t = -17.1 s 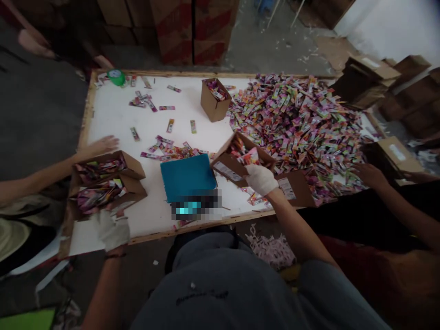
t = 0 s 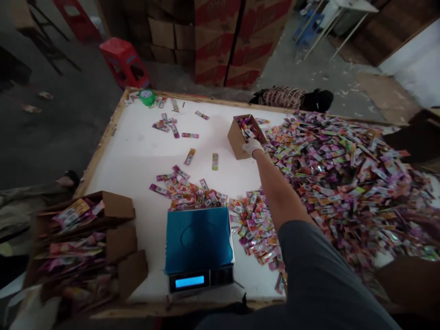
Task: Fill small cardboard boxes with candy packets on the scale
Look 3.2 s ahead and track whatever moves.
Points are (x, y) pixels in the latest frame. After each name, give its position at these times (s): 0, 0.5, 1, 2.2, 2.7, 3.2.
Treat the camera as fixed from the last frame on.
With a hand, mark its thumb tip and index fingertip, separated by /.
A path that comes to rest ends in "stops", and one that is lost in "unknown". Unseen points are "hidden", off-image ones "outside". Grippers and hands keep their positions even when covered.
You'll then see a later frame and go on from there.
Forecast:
small cardboard box of candy: (245, 137) (233, 180) (212, 249) (214, 237) stops

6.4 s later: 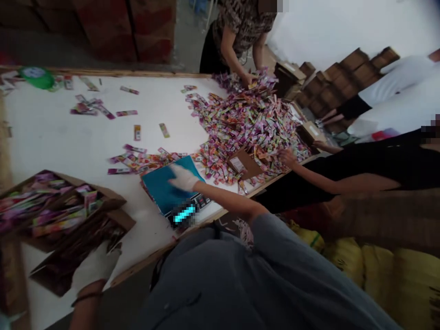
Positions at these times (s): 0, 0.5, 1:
small cardboard box of candy: (82, 252) (104, 240) (104, 240)
small cardboard box with white label: (245, 167) (242, 162) (177, 193)
left hand: (118, 245)/(113, 252) (142, 228)/(135, 229) (160, 222)/(153, 219)

